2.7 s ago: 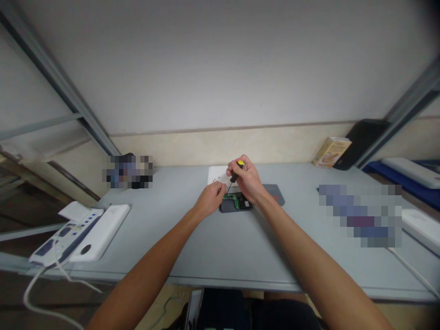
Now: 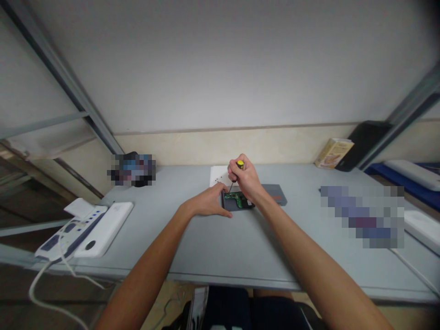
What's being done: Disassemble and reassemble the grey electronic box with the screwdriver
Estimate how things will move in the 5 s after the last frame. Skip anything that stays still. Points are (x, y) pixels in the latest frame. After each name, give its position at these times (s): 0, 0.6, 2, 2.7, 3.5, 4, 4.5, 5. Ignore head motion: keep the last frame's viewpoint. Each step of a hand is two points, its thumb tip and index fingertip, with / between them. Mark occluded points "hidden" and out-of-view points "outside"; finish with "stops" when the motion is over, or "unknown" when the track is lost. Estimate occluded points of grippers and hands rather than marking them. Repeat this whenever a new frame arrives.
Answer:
black and yellow screwdriver: (235, 175) (236, 174) (239, 176) (238, 174) (239, 172) (236, 172) (269, 166) (280, 194)
grey metal box cover: (275, 194) (275, 194) (275, 194) (275, 194) (275, 194) (275, 194) (275, 194) (266, 194)
left hand: (232, 218)/(228, 194) (232, 217)/(229, 195) (233, 216)/(229, 195) (232, 216)/(229, 195) (233, 215)/(229, 195) (232, 214)/(228, 195) (232, 214)/(231, 195) (236, 211)/(234, 187)
right hand: (231, 160)/(235, 165) (240, 155)/(232, 161) (247, 154)/(240, 160) (239, 161)/(239, 163) (248, 153)/(239, 158) (244, 155)/(234, 159) (279, 142)/(282, 153) (277, 202)/(263, 188)

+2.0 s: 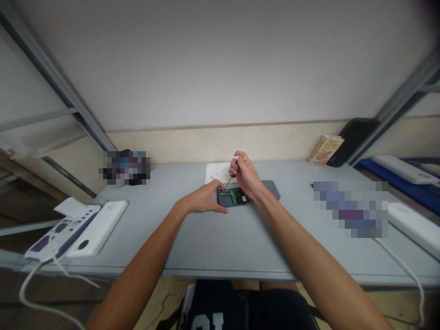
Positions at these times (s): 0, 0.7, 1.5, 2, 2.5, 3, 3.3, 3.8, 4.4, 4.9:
black and yellow screwdriver: (234, 172) (233, 170) (234, 168) (231, 168) (263, 162) (274, 190) (265, 195) (251, 201) (260, 159) (240, 172)
grey metal box cover: (270, 189) (270, 189) (270, 189) (270, 189) (270, 189) (261, 190) (252, 196) (239, 197) hidden hidden
left hand: (228, 212)/(225, 192) (228, 212)/(224, 192) (229, 211)/(225, 192) (228, 210)/(224, 192) (227, 210)/(227, 191) (231, 207)/(230, 183) (233, 206)/(231, 183) (234, 216)/(236, 182) (237, 195)/(235, 195) (216, 173)/(221, 183)
right hand: (241, 151)/(236, 157) (234, 157)/(235, 160) (243, 150)/(234, 155) (239, 151)/(229, 156) (272, 138)/(276, 149) (271, 197)/(258, 184) (262, 205)/(250, 189) (246, 212)/(235, 192) (280, 145)/(264, 149) (246, 162)/(238, 171)

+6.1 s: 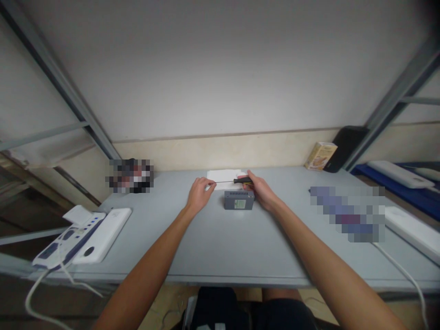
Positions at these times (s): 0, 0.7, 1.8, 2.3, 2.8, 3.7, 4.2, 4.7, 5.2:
black and yellow screwdriver: (240, 181) (241, 180) (276, 170) (276, 174) (270, 172) (268, 171) (249, 171) (236, 180) (236, 180)
left hand: (215, 184)/(215, 185) (216, 184)/(217, 186) (231, 192)/(233, 180) (238, 200)/(243, 194) (238, 200)/(246, 193) (239, 203)/(247, 196) (237, 201)/(245, 191) (208, 181)/(212, 177) (212, 187)/(214, 183)
right hand: (247, 170)/(238, 178) (247, 169)/(238, 178) (289, 153)/(279, 162) (285, 157)/(279, 166) (278, 157)/(267, 152) (279, 154)/(268, 155) (256, 166)/(252, 167) (241, 178)/(239, 176) (242, 177)/(239, 175)

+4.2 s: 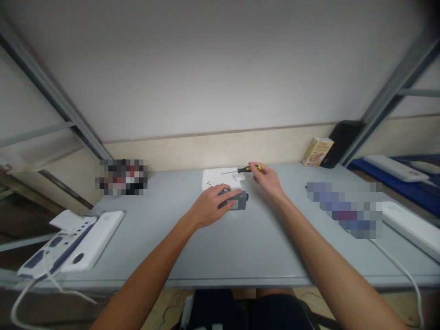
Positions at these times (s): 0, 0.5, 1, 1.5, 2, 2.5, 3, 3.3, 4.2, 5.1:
black and yellow screwdriver: (245, 170) (232, 179) (231, 179) (232, 179) (234, 176) (247, 172) (243, 174) (238, 174) (238, 172) (230, 176)
left hand: (232, 201)/(241, 191) (203, 181)/(207, 177) (207, 187)/(209, 183) (210, 186)/(210, 186) (210, 186)/(212, 187) (214, 185)/(218, 186) (219, 196)/(222, 192) (221, 198)/(224, 192) (215, 190)/(218, 189) (206, 183)/(206, 184)
right hand: (251, 165)/(248, 165) (236, 177)/(235, 175) (237, 177)/(235, 175) (239, 175)/(236, 174) (240, 173)/(239, 168) (258, 158)/(251, 161) (250, 163)/(245, 164) (243, 168)/(237, 157) (243, 165)/(240, 167) (237, 171)/(234, 170)

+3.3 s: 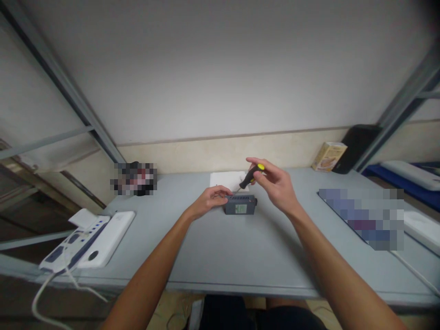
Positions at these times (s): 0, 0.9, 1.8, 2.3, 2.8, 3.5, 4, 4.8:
black and yellow screwdriver: (248, 178) (246, 175) (238, 179) (238, 178) (237, 179) (255, 169) stops
left hand: (229, 201)/(232, 196) (224, 193)/(226, 192) (213, 186)/(213, 187) (213, 186)/(213, 186) (214, 187)/(216, 187) (233, 204)/(236, 194) (232, 196)/(231, 197) (238, 222)/(240, 200)
right hand: (253, 172)/(246, 161) (252, 169)/(248, 171) (245, 175)/(242, 173) (244, 175)/(242, 173) (244, 176)/(242, 173) (262, 164)/(260, 164) stops

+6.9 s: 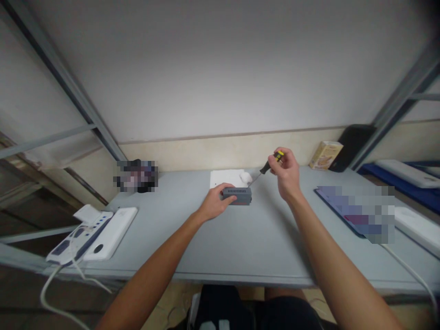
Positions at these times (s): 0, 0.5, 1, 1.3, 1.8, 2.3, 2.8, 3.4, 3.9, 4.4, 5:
black and yellow screwdriver: (267, 166) (251, 173) (238, 180) (238, 179) (239, 178) (240, 178) (240, 178) (242, 176) (241, 176) (243, 176) (245, 175)
left hand: (236, 197)/(235, 190) (232, 192)/(230, 182) (211, 181)/(214, 179) (214, 185)/(216, 183) (214, 185)/(215, 184) (215, 186)/(214, 187) (217, 186)/(216, 187) (217, 186)/(216, 187) (217, 186)/(217, 187) stops
right hand: (269, 157)/(274, 153) (256, 165)/(256, 169) (242, 178)/(245, 176) (244, 175)/(247, 174) (246, 174)/(248, 173) (246, 174)/(247, 173) (246, 174)/(247, 172) (247, 172)/(249, 171) (247, 172)/(249, 171) (249, 171)/(250, 171) (250, 170)/(253, 171)

